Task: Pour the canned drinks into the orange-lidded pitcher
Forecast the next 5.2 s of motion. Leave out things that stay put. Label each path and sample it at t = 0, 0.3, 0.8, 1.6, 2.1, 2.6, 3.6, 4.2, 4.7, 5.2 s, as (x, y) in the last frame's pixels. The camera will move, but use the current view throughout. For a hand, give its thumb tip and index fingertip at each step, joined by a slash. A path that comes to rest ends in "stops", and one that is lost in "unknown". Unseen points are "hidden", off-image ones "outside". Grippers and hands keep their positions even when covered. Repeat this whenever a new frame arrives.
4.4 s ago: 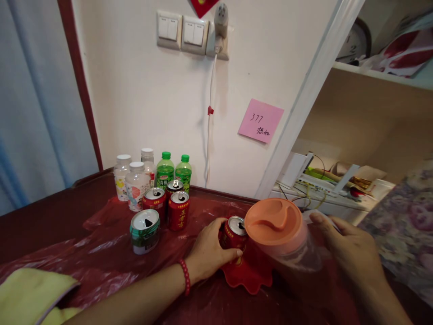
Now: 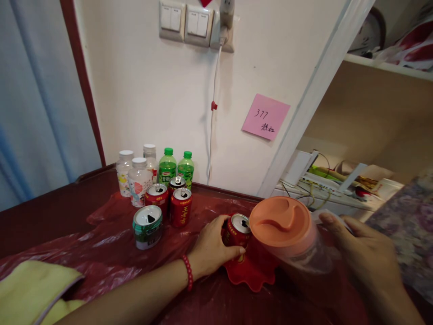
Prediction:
clear pitcher with orange lid: (294, 249) (293, 249) (293, 249) (294, 248) (292, 249) (290, 247) (300, 234) (308, 227) (307, 228) (347, 234)
left hand: (241, 251)/(235, 222) (241, 252)/(235, 223) (241, 251)/(235, 222) (241, 251)/(234, 222) (241, 251)/(234, 221) (240, 251)/(235, 221) (242, 242)/(234, 215) (244, 241)/(236, 215) (245, 245)/(238, 213) (240, 209)/(225, 188)
right hand: (320, 214)/(323, 228) (319, 213)/(321, 227) (320, 214)/(322, 227) (320, 214)/(325, 229) (319, 214)/(321, 226) (319, 212)/(326, 234) (355, 211)/(351, 233) (371, 220)/(356, 242) (369, 221)/(349, 225) outside

